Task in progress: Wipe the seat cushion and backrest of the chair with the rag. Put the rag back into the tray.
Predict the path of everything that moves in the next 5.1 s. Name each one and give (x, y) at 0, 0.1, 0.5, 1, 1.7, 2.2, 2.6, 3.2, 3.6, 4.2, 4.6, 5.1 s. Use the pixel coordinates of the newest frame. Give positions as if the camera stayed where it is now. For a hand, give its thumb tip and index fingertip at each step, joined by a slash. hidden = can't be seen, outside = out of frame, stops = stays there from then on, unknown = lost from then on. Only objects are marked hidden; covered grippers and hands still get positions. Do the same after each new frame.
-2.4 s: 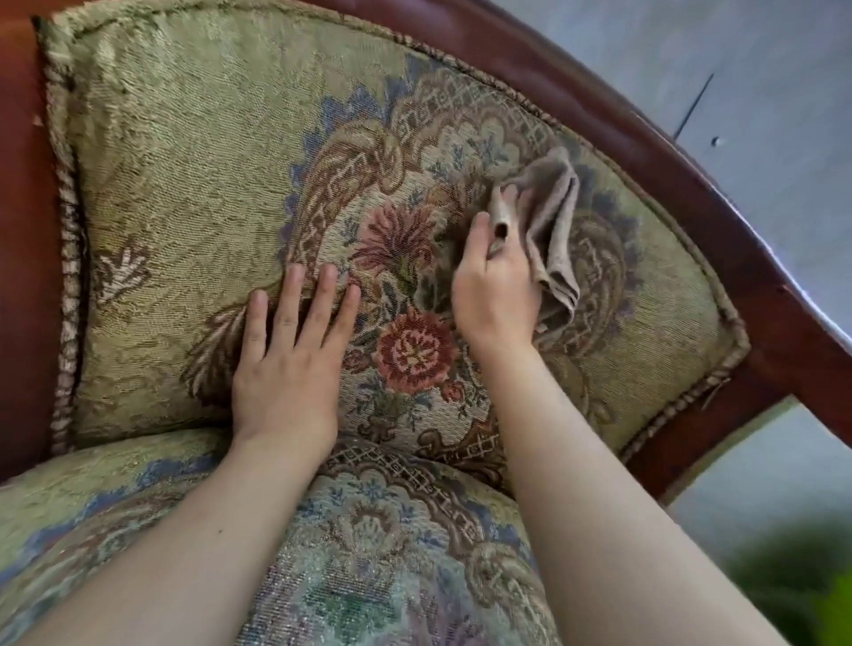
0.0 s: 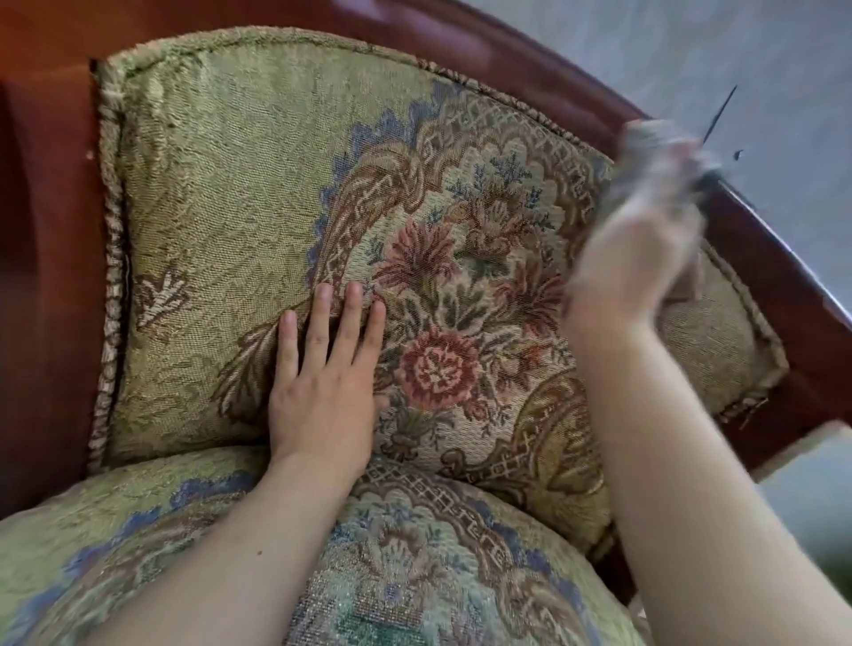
beige woven rag: hidden (557, 241) (456, 327) (447, 427) hidden hidden hidden hidden hidden hidden hidden hidden
left hand: (385, 377)/(368, 287) (385, 379)/(368, 287) (352, 379)/(372, 292) (360, 359)/(400, 307) unknown

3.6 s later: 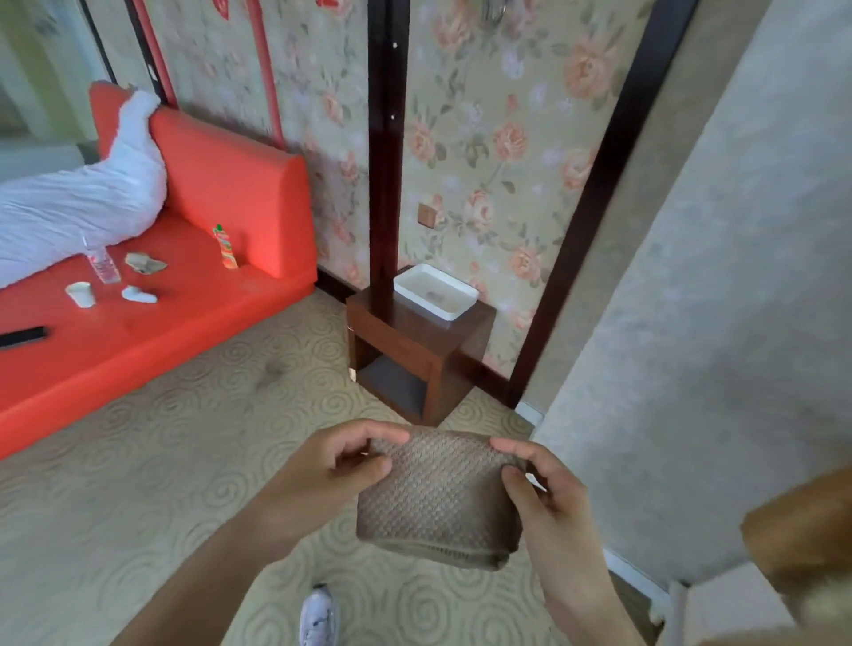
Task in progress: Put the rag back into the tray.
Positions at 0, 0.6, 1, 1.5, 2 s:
beige woven rag: (439, 495) (440, 257) (444, 248) (444, 272) (444, 291)
left hand: (387, 465)/(409, 440) (420, 253)/(428, 240) (429, 244)/(435, 236) (434, 272)/(440, 265) (438, 297)/(447, 285)
right hand: (505, 471)/(486, 446) (472, 262)/(463, 243) (465, 252)/(460, 242) (456, 277)/(458, 265) (443, 297)/(451, 289)

